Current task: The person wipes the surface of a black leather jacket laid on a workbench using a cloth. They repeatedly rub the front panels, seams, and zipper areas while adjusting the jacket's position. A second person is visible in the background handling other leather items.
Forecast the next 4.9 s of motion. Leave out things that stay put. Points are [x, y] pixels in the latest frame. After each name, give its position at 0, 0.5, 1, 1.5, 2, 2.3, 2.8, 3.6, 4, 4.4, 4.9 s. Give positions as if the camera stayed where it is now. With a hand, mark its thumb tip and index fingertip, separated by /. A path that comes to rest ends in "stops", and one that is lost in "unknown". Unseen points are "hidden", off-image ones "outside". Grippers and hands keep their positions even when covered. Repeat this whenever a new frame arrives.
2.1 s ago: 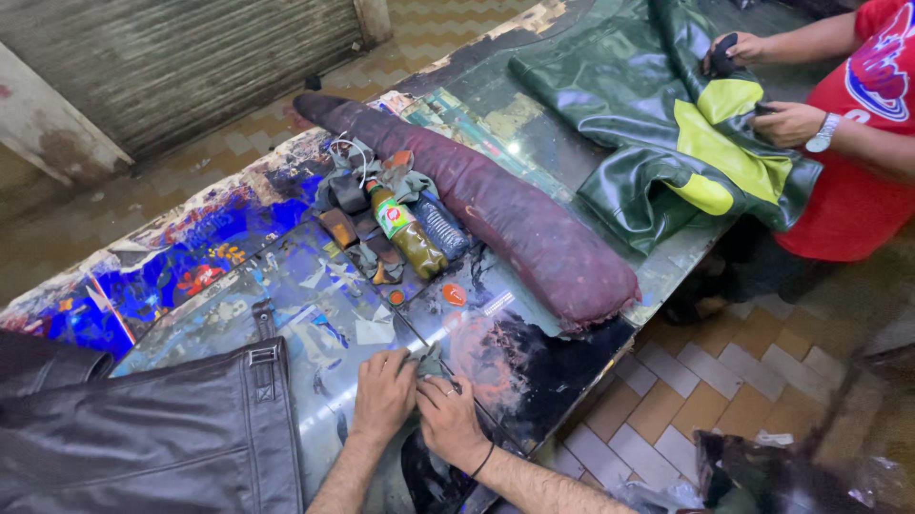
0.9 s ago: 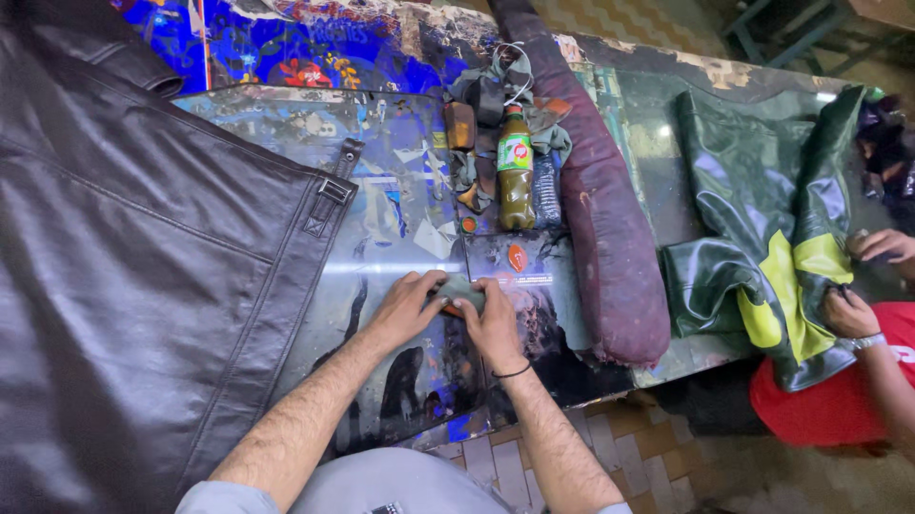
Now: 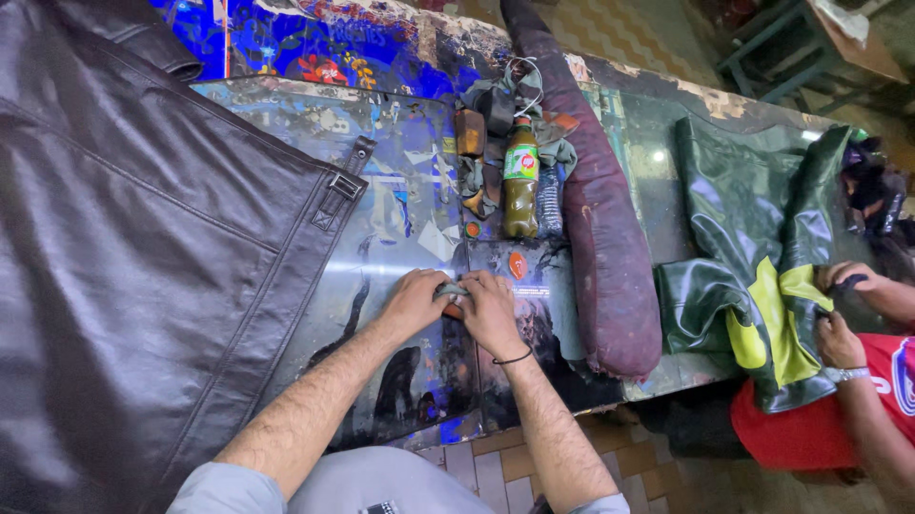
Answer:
grey-green cloth pad with orange stain: [452, 294] [477, 318] [506, 351] [546, 277] [544, 274] [539, 314] [524, 323] [532, 314] [526, 333] [548, 357] [492, 327]
left hand: [460, 293]/[457, 278] [466, 323]/[473, 307] [447, 360]/[459, 322] [370, 290]/[357, 247] [359, 290]/[345, 249] [358, 294]/[347, 253] [358, 309]/[348, 269] [361, 314]/[351, 274] [375, 331]/[362, 284] [300, 391]/[298, 334] [268, 326]/[270, 300]
right hand: [462, 300]/[461, 287] [472, 328]/[476, 304] [513, 358]/[512, 340] [547, 274]/[561, 264] [549, 265]/[548, 259] [547, 308]/[541, 297] [523, 329]/[521, 317] [547, 316]/[540, 304] [534, 338]/[528, 328] [539, 368]/[551, 353] [486, 340]/[497, 327]

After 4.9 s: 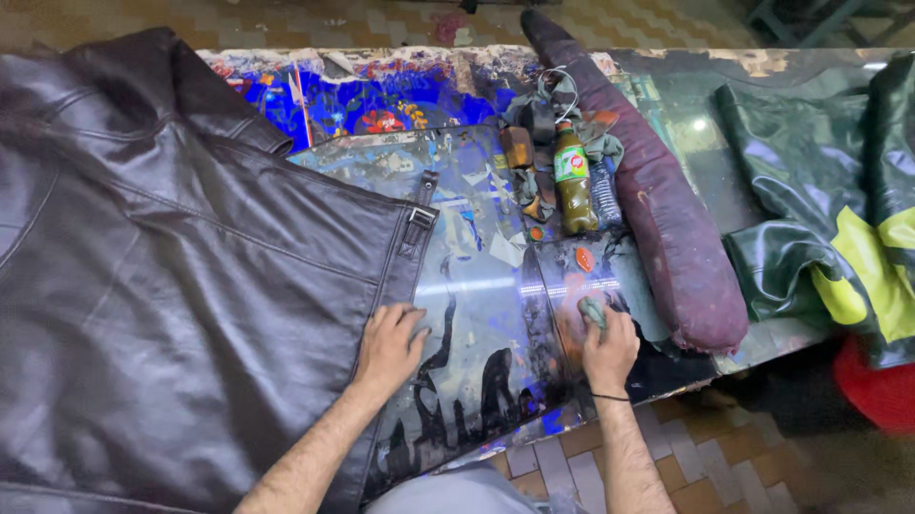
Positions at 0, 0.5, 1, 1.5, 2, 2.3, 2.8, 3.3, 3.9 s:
grey-green cloth pad with orange stain: [590, 311] [484, 359] [482, 353] [591, 309] [596, 310] [601, 314] [594, 314] [533, 276] [427, 207]
left hand: [423, 333]/[421, 314] [431, 250]/[432, 209] [433, 238]/[422, 221] [420, 228]/[425, 215] [423, 225]/[423, 212] [421, 225]/[424, 204] [412, 218]/[420, 204] [399, 226]/[412, 207] [392, 221]/[406, 203]
right hand: [588, 323]/[595, 311] [489, 357]/[489, 339] [486, 355]/[485, 339] [601, 312]/[608, 298] [605, 313]/[600, 299] [600, 320]/[608, 301] [586, 325]/[598, 322] [529, 281]/[539, 269] [426, 210]/[430, 196]

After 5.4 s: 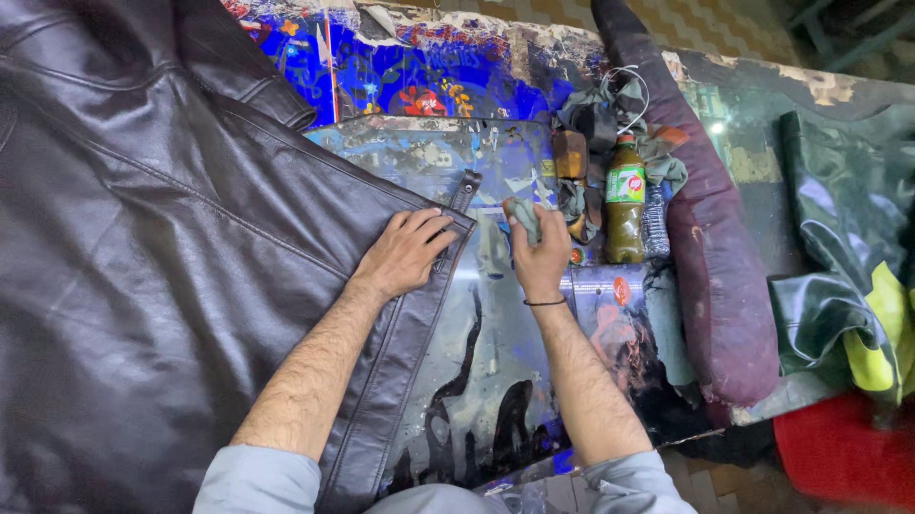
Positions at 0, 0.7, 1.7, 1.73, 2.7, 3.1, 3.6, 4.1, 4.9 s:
grey-green cloth pad with orange stain: [523, 218] [452, 211] [459, 247] [452, 247] [408, 229] [412, 234] [485, 218] [503, 220] [592, 298]
black leather jacket: [179, 271] [177, 279] [149, 321] [147, 324] [129, 320] [142, 317] [179, 304] [202, 274] [265, 269]
left hand: [432, 254]/[454, 233] [446, 304]/[451, 291] [439, 325]/[442, 314] [439, 325]/[442, 316] [434, 320]/[437, 309] [435, 318]/[440, 310] [440, 314]/[448, 300] [446, 298]/[453, 281] [499, 205]/[500, 190]
right hand: [512, 225]/[524, 209] [450, 224]/[454, 204] [476, 258]/[461, 238] [472, 255]/[454, 237] [440, 229]/[410, 220] [414, 241]/[428, 217] [481, 211]/[498, 214] [500, 221]/[516, 220] [596, 299]/[609, 288]

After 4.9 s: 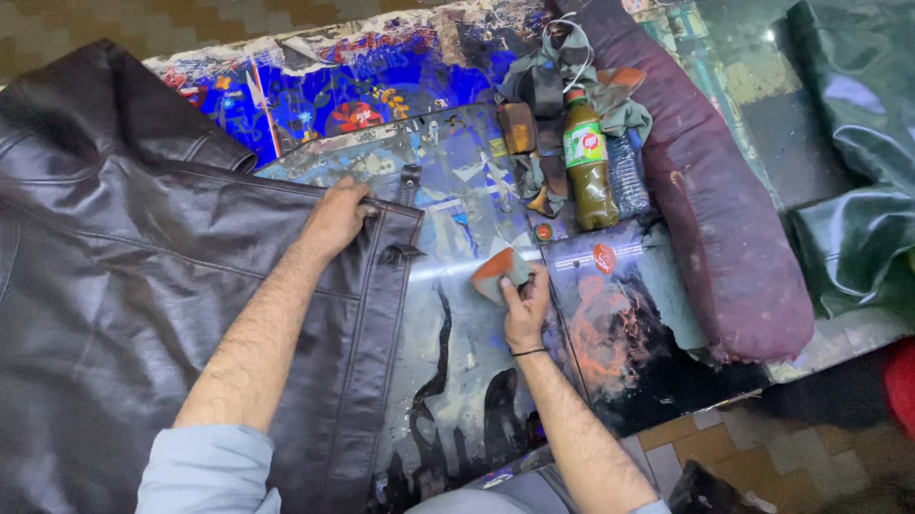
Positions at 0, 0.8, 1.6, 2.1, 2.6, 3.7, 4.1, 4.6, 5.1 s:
grey-green cloth pad with orange stain: [500, 274] [501, 231] [391, 171] [405, 181] [387, 173] [407, 168] [433, 188] [405, 216] [427, 187]
black leather jacket: [164, 307] [188, 301] [173, 323] [178, 324] [180, 314] [192, 311] [195, 315] [198, 319] [202, 319]
left hand: [376, 200]/[375, 186] [416, 218]/[420, 199] [391, 242]/[393, 226] [394, 231]/[383, 218] [408, 205]/[391, 199] [396, 224]/[380, 205] [397, 231]/[375, 206] [391, 235]/[373, 208] [401, 230]/[380, 210]
right hand: [503, 274]/[518, 260] [502, 226]/[515, 206] [396, 172]/[390, 149] [412, 184]/[410, 160] [395, 180]/[385, 158] [402, 176]/[415, 163] [434, 197]/[441, 179] [417, 218]/[409, 197] [428, 199]/[430, 176]

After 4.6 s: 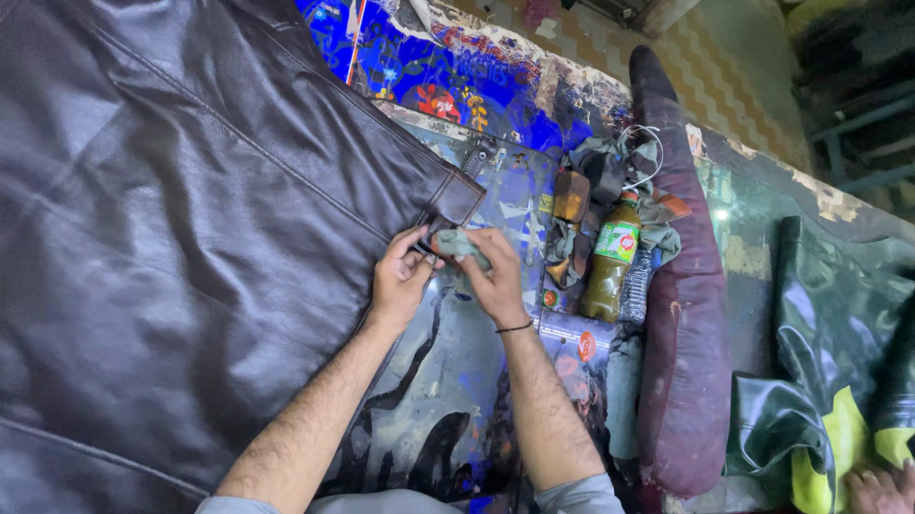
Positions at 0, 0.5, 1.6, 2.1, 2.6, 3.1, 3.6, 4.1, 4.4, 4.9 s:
grey-green cloth pad with orange stain: [457, 246] [493, 231] [437, 232] [449, 244] [434, 235] [463, 347] [448, 340] [454, 241] [449, 219] [431, 177]
black leather jacket: [186, 243] [185, 243] [176, 246] [172, 246] [273, 201] [374, 199] [192, 172] [142, 135] [165, 124] [186, 126]
left hand: [434, 256]/[430, 221] [443, 254]/[431, 224] [432, 259]/[390, 218] [428, 261]/[389, 218] [409, 264]/[376, 225] [416, 235]/[422, 218] [411, 200]/[414, 190] [429, 154]/[434, 149] [435, 156]/[439, 148] [422, 133]/[428, 131]
right hand: [468, 253]/[472, 231] [489, 241]/[502, 222] [442, 239]/[436, 210] [455, 258]/[456, 233] [439, 256]/[445, 227] [464, 349]/[481, 334] [448, 341]/[469, 328] [453, 241]/[474, 230] [459, 221]/[466, 213] [432, 172]/[449, 167]

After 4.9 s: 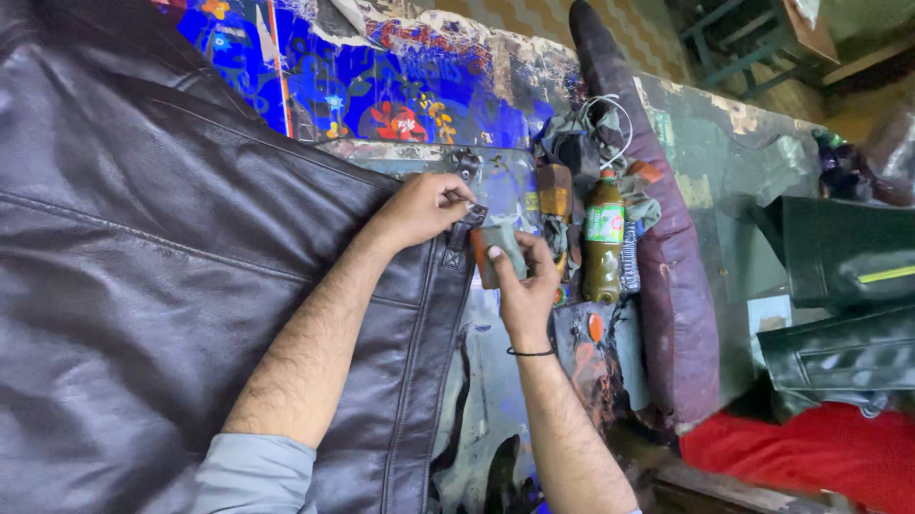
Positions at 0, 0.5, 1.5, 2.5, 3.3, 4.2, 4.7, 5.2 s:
grey-green cloth pad with orange stain: [496, 254] [493, 274] [488, 286] [451, 250] [462, 289] [513, 282] [465, 368] [484, 422]
black leather jacket: [193, 278] [187, 278] [193, 272] [189, 284] [198, 294] [222, 300] [254, 311] [238, 370]
left hand: [473, 207]/[476, 201] [466, 208]/[469, 204] [454, 203]/[465, 188] [454, 199]/[460, 170] [456, 202]/[461, 167] [461, 210]/[469, 178] [461, 234]/[472, 198] [475, 261]/[482, 228]
right hand: [499, 250]/[512, 238] [490, 273]/[505, 262] [483, 297]/[499, 274] [455, 266]/[448, 239] [465, 295]/[473, 272] [507, 290]/[526, 271] [478, 393]/[467, 369] [490, 444]/[483, 414]

